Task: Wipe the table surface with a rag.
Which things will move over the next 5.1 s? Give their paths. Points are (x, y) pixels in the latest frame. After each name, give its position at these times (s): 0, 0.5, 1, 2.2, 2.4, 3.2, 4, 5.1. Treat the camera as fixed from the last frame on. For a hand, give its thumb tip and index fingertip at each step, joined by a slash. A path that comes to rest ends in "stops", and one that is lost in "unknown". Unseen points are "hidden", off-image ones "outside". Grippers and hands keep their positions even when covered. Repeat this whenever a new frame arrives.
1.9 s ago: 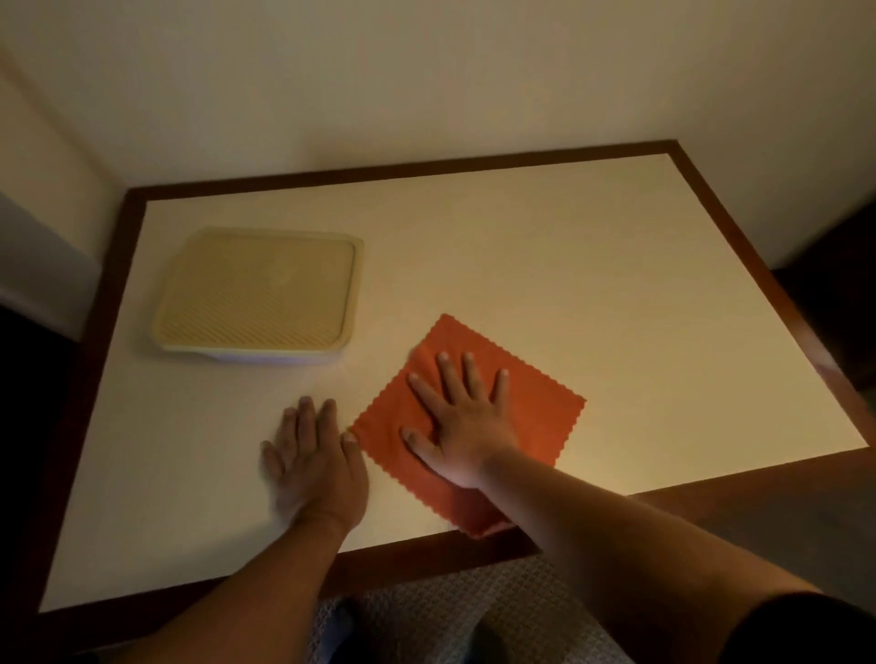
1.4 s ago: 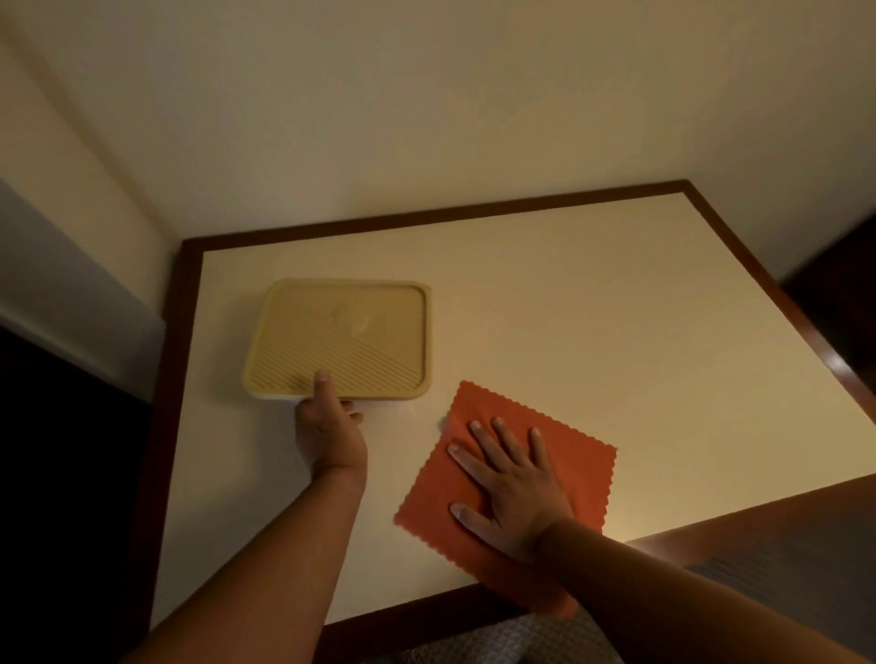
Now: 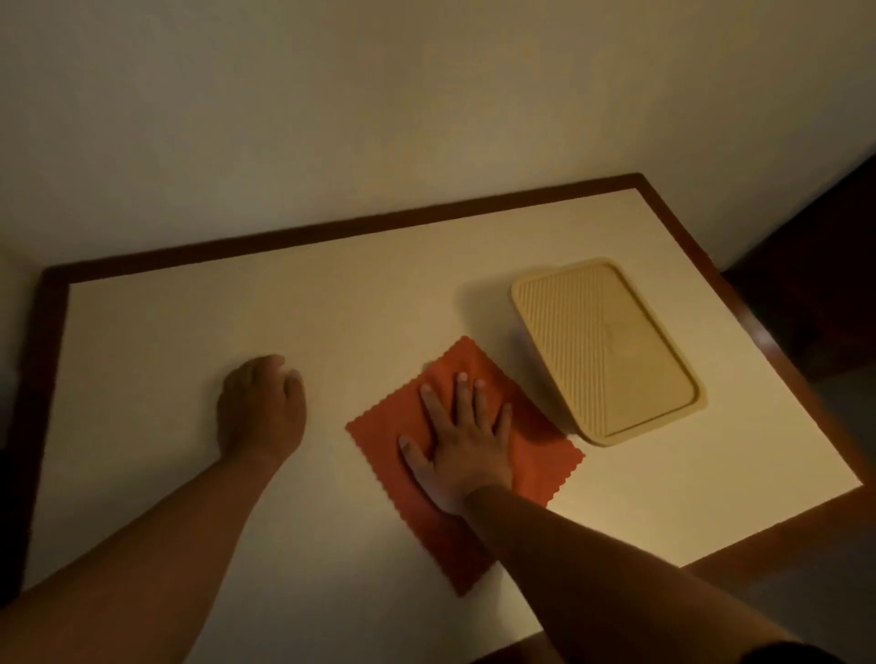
orange cleaning rag: (464, 455) (383, 481) (335, 321) (319, 284) (290, 357) (248, 432) (168, 319) (176, 653)
left hand: (292, 373)/(283, 369) (267, 421)/(253, 380) (256, 403)/(244, 374) (259, 408)/(247, 375) (242, 410)/(236, 391) (79, 433)/(72, 411) (58, 425)/(40, 409) outside
right hand: (405, 431)/(429, 377) (324, 475)/(328, 437) (291, 304)/(297, 272) (266, 275)/(280, 242) (238, 365)/(233, 325) (202, 453)/(194, 399) (100, 322)/(110, 278) outside/(101, 643)

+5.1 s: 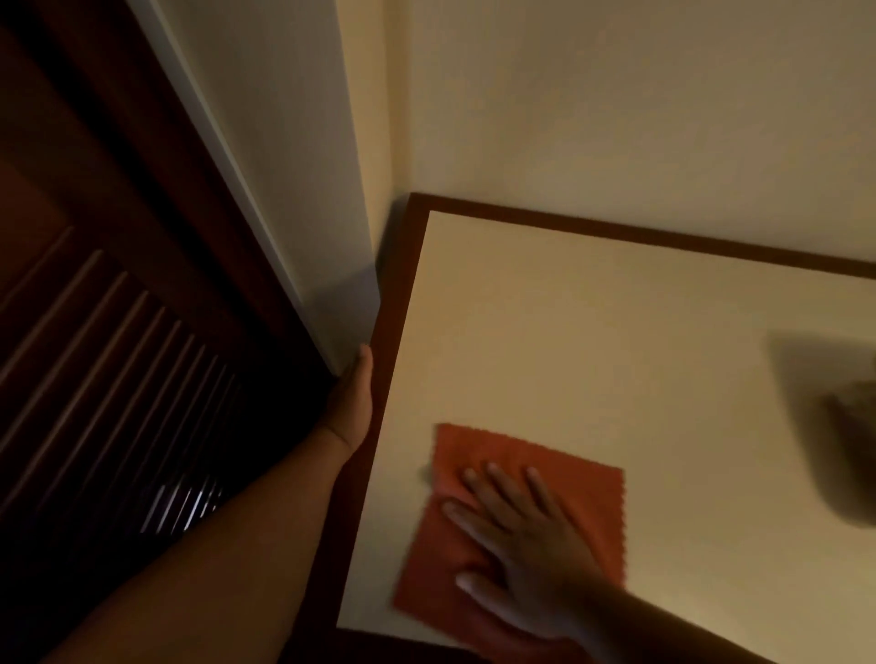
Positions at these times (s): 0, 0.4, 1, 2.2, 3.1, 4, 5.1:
orange cleaning rag: (513, 541) (446, 467) (447, 516) (698, 612) (753, 580) outside (693, 508)
plastic container with beige lid: (857, 431) (857, 431) (857, 431) (857, 431) (857, 431) outside (515, 243)
left hand: (367, 338)/(376, 341) (341, 366)/(364, 369) (354, 403)/(358, 396) (513, 471)/(480, 425) (582, 465)/(552, 451) outside (529, 298)/(525, 293)
right hand: (463, 579)/(451, 501) (376, 466)/(383, 407) (384, 527)/(388, 464) (643, 612)/(653, 539) (700, 539)/(716, 484) (815, 584)/(810, 523) (626, 483)/(640, 425)

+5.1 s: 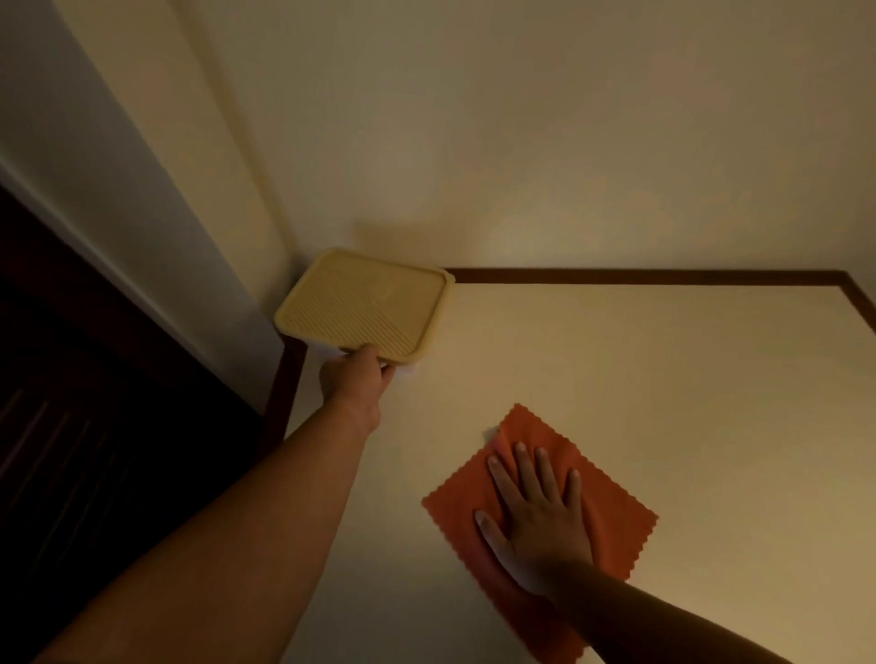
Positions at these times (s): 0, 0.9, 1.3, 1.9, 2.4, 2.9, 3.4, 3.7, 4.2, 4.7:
orange cleaning rag: (539, 523) (406, 489) (355, 465) (339, 440) (388, 400) (309, 460) (280, 663) (477, 589) (416, 497) (431, 534)
plastic container with beige lid: (365, 308) (332, 294) (334, 290) (328, 272) stops
left hand: (379, 355)/(376, 350) (427, 446)/(433, 424) (395, 465)/(378, 414) (384, 436)/(356, 398) (414, 403)/(409, 363) (338, 454)/(306, 419) outside/(286, 604) (526, 602)/(488, 522) (446, 488)/(420, 446) (463, 535)/(438, 480)
right hand: (479, 509)/(496, 452) (450, 374)/(443, 357) (342, 342)/(341, 325) (470, 353)/(489, 340) (524, 400)/(561, 388) (523, 406)/(562, 392) (590, 522)/(621, 483) (597, 520)/(623, 481) (618, 522)/(618, 486) (622, 515)/(621, 487)

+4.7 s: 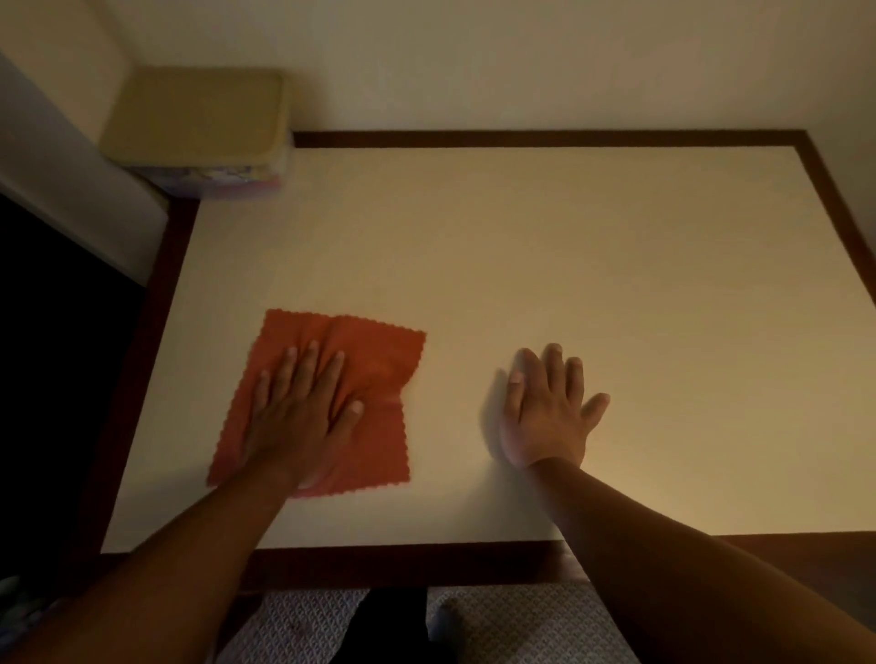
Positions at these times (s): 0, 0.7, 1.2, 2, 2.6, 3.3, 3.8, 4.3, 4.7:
orange cleaning rag: (322, 401) (338, 278) (456, 292) (520, 354) (566, 341) (503, 225) (617, 441) (583, 169) (718, 430)
left hand: (354, 401)/(332, 350) (371, 280)/(345, 240) (485, 309)/(489, 264) (558, 379)/(565, 327) (610, 356)/(596, 303) (539, 225)/(512, 189) (640, 477)/(662, 441) (623, 174)/(602, 142) (772, 470)/(781, 430)
right hand: (520, 376)/(528, 353) (558, 290)/(584, 274) (560, 287)/(589, 273) (629, 316)/(627, 297) (743, 384)/(742, 364) (770, 372)/(774, 353) (775, 375)/(778, 352) (770, 374)/(776, 350) (867, 381)/(858, 359)

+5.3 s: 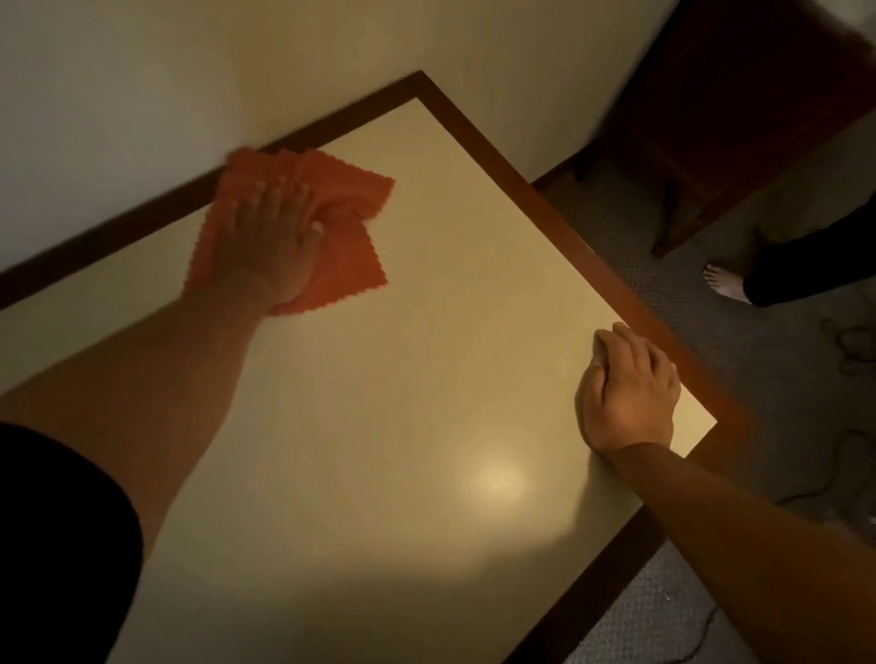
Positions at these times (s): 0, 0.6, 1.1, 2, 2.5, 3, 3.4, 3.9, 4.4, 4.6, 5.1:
orange cleaning rag: (287, 233) (569, 418) (443, 243) (594, 318) (651, 495) outside outside outside hidden hidden hidden
left hand: (319, 216)/(302, 179) (622, 434)/(620, 376) (477, 238)/(468, 199) (650, 322)/(646, 283) (708, 543)/(718, 485) outside/(384, 622) outside outside unknown
right hand: (602, 361)/(603, 337) (682, 358)/(666, 326) (689, 341)/(670, 362) (748, 333)/(736, 329) (859, 476)/(808, 463) (597, 603)/(580, 588) outside outside/(240, 641) unknown

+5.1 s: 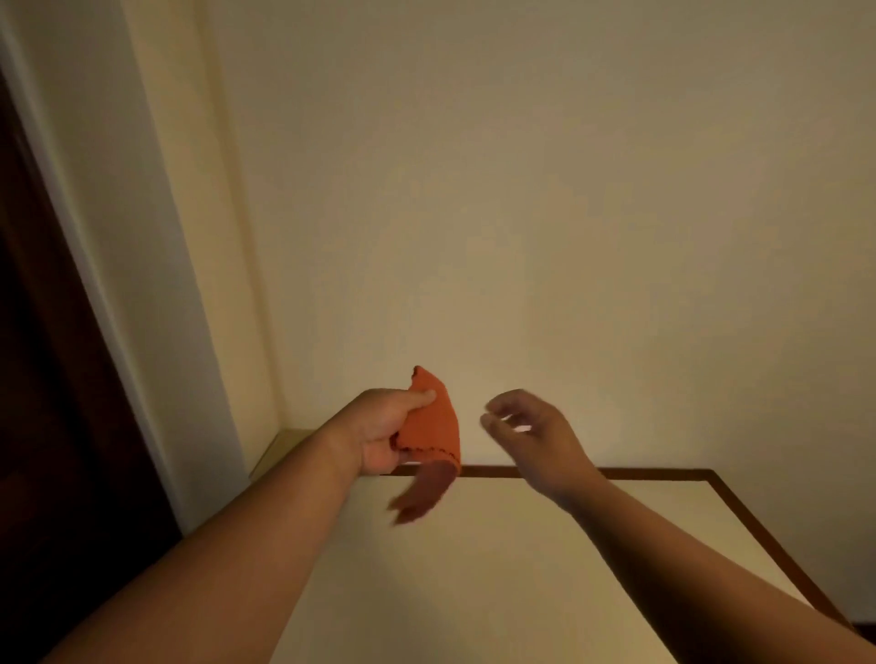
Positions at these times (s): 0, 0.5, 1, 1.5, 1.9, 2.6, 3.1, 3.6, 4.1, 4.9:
orange cleaning rag: (428, 438) (487, 441) (468, 410) (466, 339) (463, 438) (467, 368) (483, 377) (478, 380) (467, 357) (466, 467)
left hand: (437, 396)/(435, 410) (454, 364)/(478, 383) (415, 342)/(429, 338) (392, 281)/(399, 283) (387, 338)/(410, 411) (395, 336)/(395, 312) (386, 340)/(391, 322) (378, 346)/(389, 325) (370, 330)/(369, 332) (435, 419)/(449, 431)
right hand: (483, 417)/(487, 413) (476, 378)/(460, 399) (546, 318)/(520, 333) (560, 258)/(541, 279) (524, 367)/(494, 416) (545, 343)/(532, 319) (563, 331)/(544, 334) (560, 337)/(544, 339) (566, 311)/(566, 325) (515, 424)/(490, 438)

